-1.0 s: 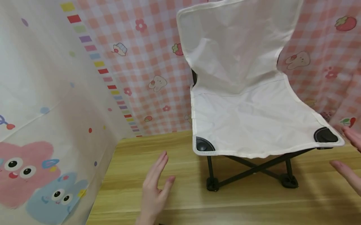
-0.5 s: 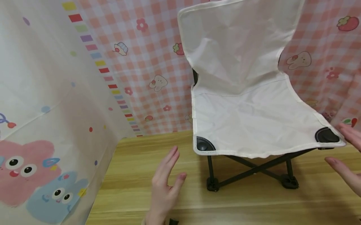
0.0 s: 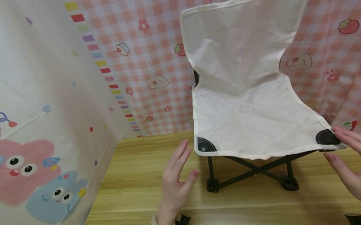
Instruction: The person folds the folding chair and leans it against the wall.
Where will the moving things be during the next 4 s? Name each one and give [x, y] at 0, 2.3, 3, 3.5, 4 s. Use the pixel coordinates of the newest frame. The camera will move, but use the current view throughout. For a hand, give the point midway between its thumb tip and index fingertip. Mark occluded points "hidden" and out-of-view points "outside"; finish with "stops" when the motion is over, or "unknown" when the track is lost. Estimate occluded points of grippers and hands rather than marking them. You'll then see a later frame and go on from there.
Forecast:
white folding chair with black legs: [252, 101] [247, 104] stops
left hand: [194, 156] [204, 152] stops

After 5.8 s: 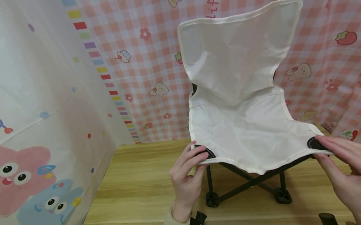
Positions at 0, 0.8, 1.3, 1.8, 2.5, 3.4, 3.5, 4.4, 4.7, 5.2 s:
left hand: [207, 155] [208, 153] [208, 152] [210, 150] [211, 149] [214, 147] [214, 147] [216, 145] stops
right hand: [312, 143] [310, 142] [306, 140] [305, 139] [302, 138] [298, 137] [298, 137] [294, 135] [293, 134] [291, 135]

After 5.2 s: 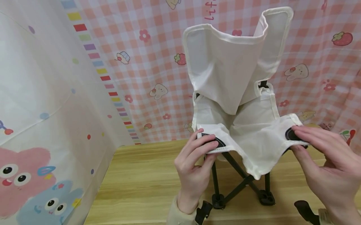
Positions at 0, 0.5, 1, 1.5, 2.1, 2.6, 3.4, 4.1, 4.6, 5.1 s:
left hand: [216, 144] [218, 143] [219, 141] [221, 141] [223, 140] [226, 138] [232, 135] [234, 134] [231, 135] [224, 135]
right hand: [288, 135] [286, 133] [282, 132] [279, 132] [276, 131] [272, 130] [260, 130] [256, 129] [258, 129] [260, 130]

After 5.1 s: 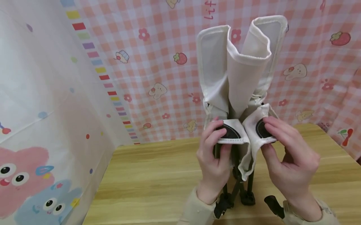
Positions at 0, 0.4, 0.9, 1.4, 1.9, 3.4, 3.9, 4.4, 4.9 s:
left hand: [224, 134] [218, 135] [215, 143] [210, 155] [210, 165] [221, 202] [224, 206] stops
right hand: [260, 130] [262, 131] [275, 136] [271, 150] [266, 162] [252, 200] [249, 202] stops

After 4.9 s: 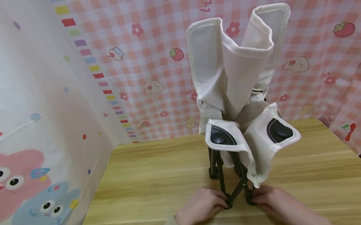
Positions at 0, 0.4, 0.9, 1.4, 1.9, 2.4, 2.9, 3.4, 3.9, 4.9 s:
white folding chair with black legs: [237, 112] [235, 110] [231, 107] [229, 104] [227, 102] [224, 99] [222, 96] [221, 94] [218, 91] [217, 86]
left hand: [224, 203] [222, 200] [221, 196] [219, 192] [219, 189] [217, 184] [215, 179] [214, 176] [212, 171] [211, 163]
right hand: [249, 200] [249, 196] [247, 192] [245, 188] [242, 184] [240, 180] [237, 175] [236, 171] [234, 167] [230, 160]

